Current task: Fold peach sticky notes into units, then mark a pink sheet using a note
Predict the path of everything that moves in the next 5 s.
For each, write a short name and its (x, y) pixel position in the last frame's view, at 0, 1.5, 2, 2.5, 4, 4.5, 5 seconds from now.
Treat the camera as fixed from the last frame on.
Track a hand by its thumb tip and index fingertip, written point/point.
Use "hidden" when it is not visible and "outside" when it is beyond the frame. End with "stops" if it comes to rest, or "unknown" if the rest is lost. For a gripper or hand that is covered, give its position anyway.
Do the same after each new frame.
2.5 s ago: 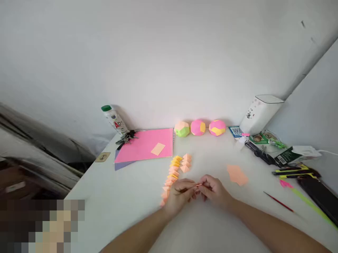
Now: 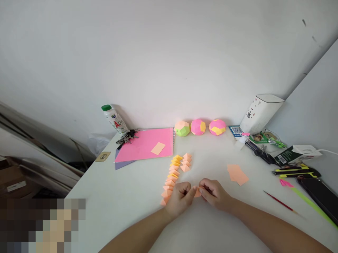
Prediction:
peach sticky note: (198, 192) (195, 184) (195, 183) (196, 183) (195, 189) (196, 187) (198, 186)
left hand: (197, 186)/(186, 198) (192, 181)/(193, 191) (194, 183)/(191, 195) (197, 187)/(192, 195) (197, 183)/(196, 192) (196, 185)/(203, 188) (197, 190)/(199, 180)
right hand: (199, 189)/(205, 194) (203, 187)/(202, 191) (202, 184)/(202, 187) (201, 184)/(202, 185) (200, 194)/(192, 197) (197, 187)/(201, 191) (197, 185)/(201, 189)

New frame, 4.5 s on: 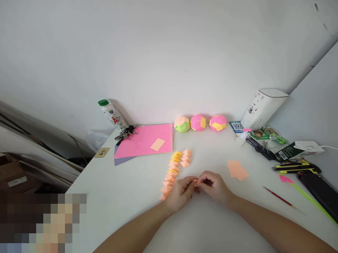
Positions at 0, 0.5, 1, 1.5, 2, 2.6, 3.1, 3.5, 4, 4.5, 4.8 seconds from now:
left hand: (196, 181)/(203, 184) (197, 186)/(199, 176) (197, 183)/(192, 190) (197, 186)/(193, 193) (197, 184)/(191, 191) (196, 182)/(191, 187) (198, 184)/(194, 189) (194, 178)/(192, 183) (193, 175)/(192, 179) (194, 178)/(195, 176) (195, 180)/(198, 176)
right hand: (197, 183)/(201, 187) (197, 181)/(201, 186) (199, 184)/(202, 187) (201, 188)/(204, 190) (203, 189)/(205, 189) (203, 187)/(207, 187) (203, 189)/(206, 188) (202, 186)/(206, 185) (200, 186)/(202, 188) (199, 184)/(197, 187) (198, 183)/(199, 185)

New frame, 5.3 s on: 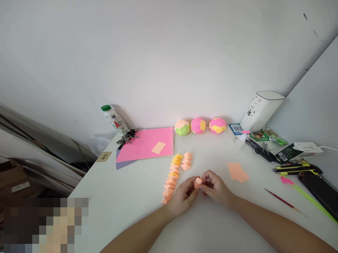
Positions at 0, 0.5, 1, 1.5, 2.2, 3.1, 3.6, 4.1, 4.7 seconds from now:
left hand: (198, 189)/(201, 179) (197, 188)/(199, 178) (198, 193)/(202, 184) (200, 194)/(200, 184) (200, 191)/(202, 184) (197, 182)/(191, 187) (195, 180)/(196, 184) (196, 181)/(197, 179) (198, 185)/(197, 181)
right hand: (199, 184)/(204, 183) (199, 190)/(201, 189) (203, 194)/(201, 193) (203, 194)/(202, 194) (200, 193)/(204, 193) (201, 191)/(198, 187) (201, 188)/(199, 192) (201, 189)/(197, 192) (200, 189)/(199, 193)

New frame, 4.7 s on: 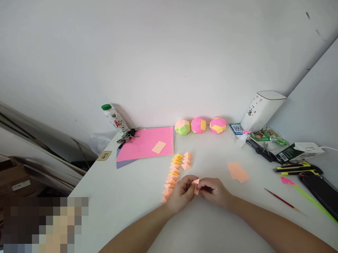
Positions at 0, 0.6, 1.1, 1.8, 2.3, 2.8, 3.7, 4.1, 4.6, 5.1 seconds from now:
left hand: (198, 184)/(198, 181) (196, 184)/(200, 178) (197, 187)/(199, 178) (199, 192)/(202, 182) (199, 192)/(202, 182) (199, 190)/(200, 179) (194, 179)/(197, 182) stops
right hand: (200, 189)/(199, 193) (199, 187)/(199, 191) (200, 184)/(202, 181) (204, 193)/(200, 190) (203, 194)/(208, 193) (204, 190)/(204, 191) (200, 182)/(198, 187) (200, 182)/(202, 185) (201, 180)/(201, 183) (200, 183)/(200, 187)

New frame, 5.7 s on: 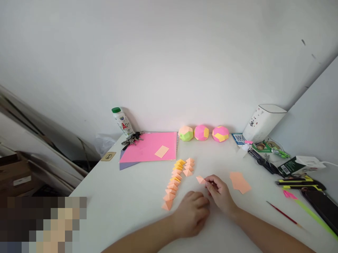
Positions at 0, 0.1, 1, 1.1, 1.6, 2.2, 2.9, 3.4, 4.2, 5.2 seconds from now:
peach sticky note: (201, 180) (198, 182) (189, 180) (187, 178) stops
peach sticky note: (240, 183) (240, 183) (240, 183) (240, 183) (240, 183) (237, 177) (217, 197) (199, 193) (200, 189) (200, 189)
left hand: (206, 218)/(211, 217) (210, 227)/(217, 219) (211, 228)/(217, 216) (211, 228)/(216, 217) (211, 229)/(217, 217) (210, 229)/(217, 212) (205, 202)/(205, 185) (198, 183)/(199, 189) (197, 186)/(200, 194) (199, 186)/(198, 192)
right hand: (206, 180)/(205, 184) (204, 182)/(204, 185) (195, 178)/(194, 177) (193, 176)/(191, 174) (195, 178)/(193, 175) (236, 180)/(235, 171) (215, 183)/(218, 187) (206, 190)/(202, 182) (203, 188)/(204, 195) (199, 195)/(200, 193)

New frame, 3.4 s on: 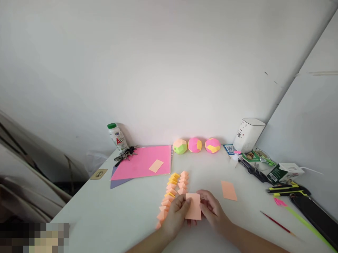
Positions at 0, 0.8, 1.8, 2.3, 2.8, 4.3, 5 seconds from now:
left hand: (192, 195)/(194, 202) (192, 199)/(194, 208) (193, 199)/(193, 206) (192, 199)/(194, 210) (194, 203)/(195, 207) (195, 203)/(195, 211) (198, 207)/(195, 215)
right hand: (200, 203)/(196, 195) (197, 200)/(199, 208) (194, 208)/(195, 207) (195, 204)/(199, 213) (195, 203)/(199, 214) (196, 202)/(203, 215) (196, 203)/(203, 215)

